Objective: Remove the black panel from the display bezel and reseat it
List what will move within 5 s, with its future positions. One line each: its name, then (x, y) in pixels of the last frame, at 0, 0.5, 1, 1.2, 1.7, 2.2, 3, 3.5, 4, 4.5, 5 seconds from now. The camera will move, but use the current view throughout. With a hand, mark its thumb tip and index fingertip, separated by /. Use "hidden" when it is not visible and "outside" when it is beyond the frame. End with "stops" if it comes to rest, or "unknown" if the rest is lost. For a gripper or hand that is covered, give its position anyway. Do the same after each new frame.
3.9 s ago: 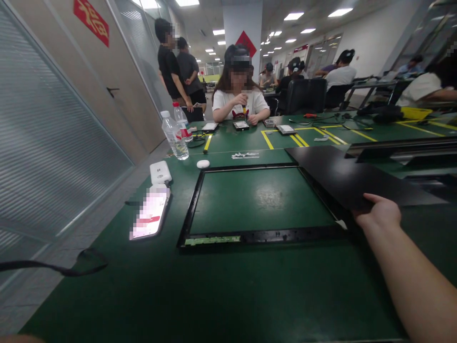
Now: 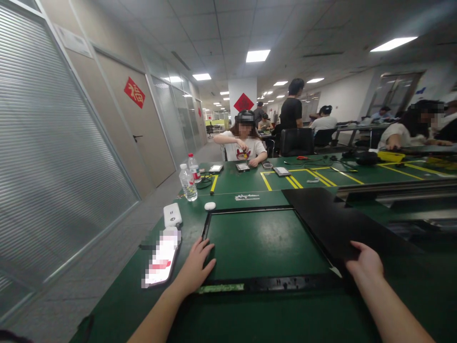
flat black panel: hidden (335, 214) (302, 209) (284, 217) (259, 235) (253, 237) (260, 239) stops
left hand: (212, 259)/(215, 246) (212, 259)/(215, 246) (208, 243)/(209, 234) (195, 231)/(206, 228) (190, 240)/(197, 222) (193, 242)/(198, 224) (207, 240)/(208, 231) (205, 241)/(209, 233) (204, 249)/(202, 236) (209, 250)/(205, 236) (211, 250)/(207, 236)

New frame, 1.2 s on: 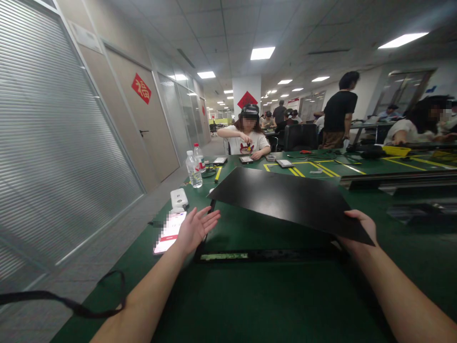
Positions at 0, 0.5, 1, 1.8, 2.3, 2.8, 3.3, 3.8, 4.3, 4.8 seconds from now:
flat black panel: (287, 198) (263, 213) (257, 215) (263, 218) (261, 218) (263, 215) stops
left hand: (202, 207)/(212, 207) (197, 213)/(203, 200) (200, 216)/(205, 202) (213, 217)/(214, 210) (211, 217)/(215, 211) (210, 223)/(208, 213) (215, 225)/(211, 214) (216, 225)/(213, 214) stops
right hand: (341, 214)/(335, 205) (319, 220)/(310, 216) (316, 218)/(316, 208) (320, 212)/(319, 209) (320, 213)/(319, 211) (320, 214)/(321, 213) (318, 215)/(317, 215) (315, 218)/(314, 217) stops

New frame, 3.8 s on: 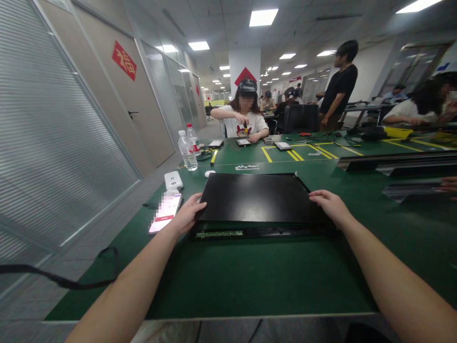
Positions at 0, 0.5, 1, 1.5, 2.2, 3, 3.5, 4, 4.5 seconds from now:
left hand: (210, 205)/(207, 194) (211, 205)/(208, 194) (211, 205)/(209, 195) (210, 205)/(208, 195) (208, 204)/(208, 198) (208, 209)/(208, 204) stops

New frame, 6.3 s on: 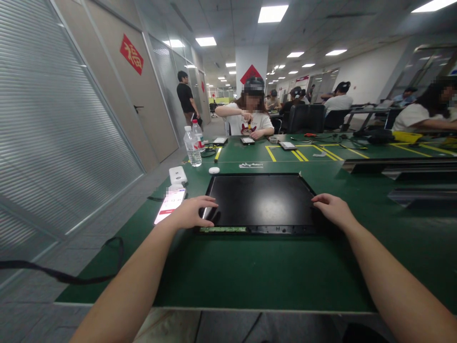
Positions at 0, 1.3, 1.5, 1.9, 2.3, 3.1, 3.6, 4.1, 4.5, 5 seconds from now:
left hand: (212, 225)/(218, 207) (213, 221)/(216, 204) (213, 206)/(212, 200) (207, 203)/(210, 197) (206, 204)/(211, 200) (204, 205)/(209, 195) (205, 204)/(212, 202) (210, 194)/(210, 187) (212, 194)/(213, 188) (213, 195)/(209, 186)
right hand: (314, 203)/(311, 203) (316, 203)/(312, 204) (317, 202)/(313, 202) (320, 209)/(313, 203) (324, 211)/(314, 204) (324, 210)/(315, 204) (319, 206)/(315, 205) stops

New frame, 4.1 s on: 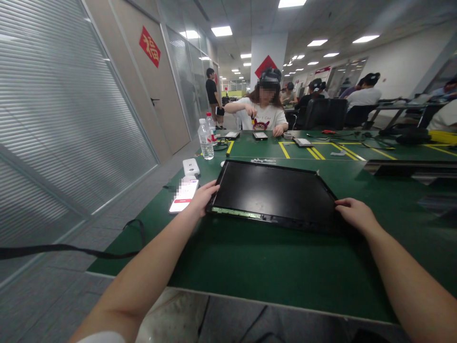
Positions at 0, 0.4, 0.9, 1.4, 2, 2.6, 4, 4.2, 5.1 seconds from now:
flat black panel: (274, 191) (273, 192) (273, 191) (273, 193) (272, 189) (277, 180) (373, 184) (372, 185) hidden
left hand: (222, 187)/(221, 180) (224, 187)/(224, 181) (225, 188)/(221, 179) (220, 197)/(222, 184) (228, 190)/(222, 182) (225, 185)/(218, 175) (226, 202)/(228, 196) stops
right hand: (336, 206)/(332, 205) (335, 206)/(332, 206) (335, 206)/(332, 206) (335, 206)/(332, 206) (334, 206)/(331, 205) (339, 195)/(337, 195) (365, 197)/(378, 194) (364, 199)/(377, 194) unknown

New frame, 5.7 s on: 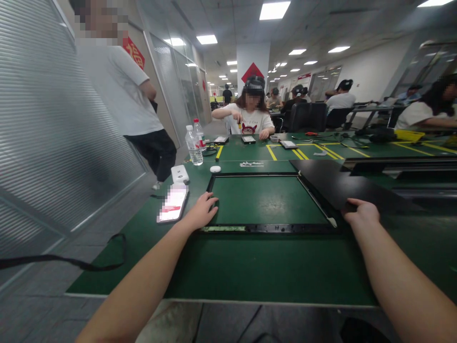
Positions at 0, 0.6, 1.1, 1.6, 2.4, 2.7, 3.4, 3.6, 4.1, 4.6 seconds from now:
flat black panel: (351, 188) (337, 174) (293, 181) (269, 188) (251, 188) (258, 191) (260, 195) stops
left hand: (217, 207)/(218, 201) (214, 199)/(215, 192) (199, 182)/(208, 183) (205, 190)/(208, 185) (199, 185)/(201, 174) (209, 191)/(211, 181) (215, 196)/(216, 186) (213, 194)/(216, 185) (211, 198)/(209, 187) (214, 199)/(213, 188)
right hand: (345, 200)/(356, 194) (347, 191)/(357, 186) (347, 187)/(344, 177) (326, 192)/(322, 188) (319, 193)/(317, 185) (323, 192)/(323, 189) (320, 193)/(320, 193) stops

